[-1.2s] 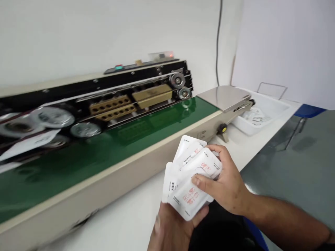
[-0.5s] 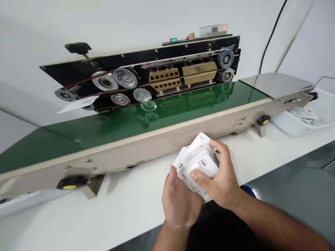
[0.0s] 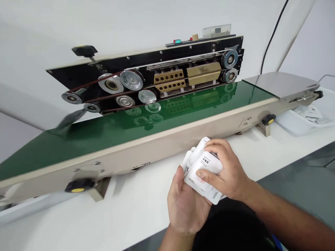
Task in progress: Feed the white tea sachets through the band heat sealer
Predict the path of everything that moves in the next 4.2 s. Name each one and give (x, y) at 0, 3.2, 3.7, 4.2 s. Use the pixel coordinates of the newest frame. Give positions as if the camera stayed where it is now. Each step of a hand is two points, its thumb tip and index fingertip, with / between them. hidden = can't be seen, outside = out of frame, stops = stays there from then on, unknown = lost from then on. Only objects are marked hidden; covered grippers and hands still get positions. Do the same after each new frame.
white tea sachet: (205, 177) (242, 71) (240, 71) (209, 73)
right hand: (201, 170)/(204, 151) (244, 69)/(250, 60) (238, 66)/(239, 67) (211, 117)/(215, 95)

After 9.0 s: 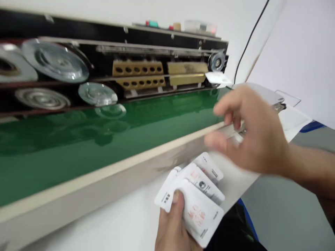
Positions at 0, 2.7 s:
stack of white tea sachets: (192, 197) (184, 191)
white tea sachet: (199, 213) (225, 75)
left hand: (176, 187)/(173, 181) (178, 189)/(166, 176)
right hand: (210, 129)/(214, 115) (223, 83)/(230, 65)

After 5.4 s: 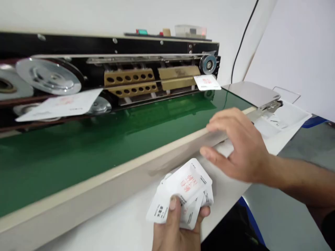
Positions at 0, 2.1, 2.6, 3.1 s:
stack of white tea sachets: (181, 195) hidden hidden (188, 202)
white tea sachet: (186, 185) (225, 80) (210, 83) (199, 84)
right hand: (205, 144)/(206, 132) (226, 79)/(232, 70) (216, 80)/(223, 71) (204, 185)/(201, 162)

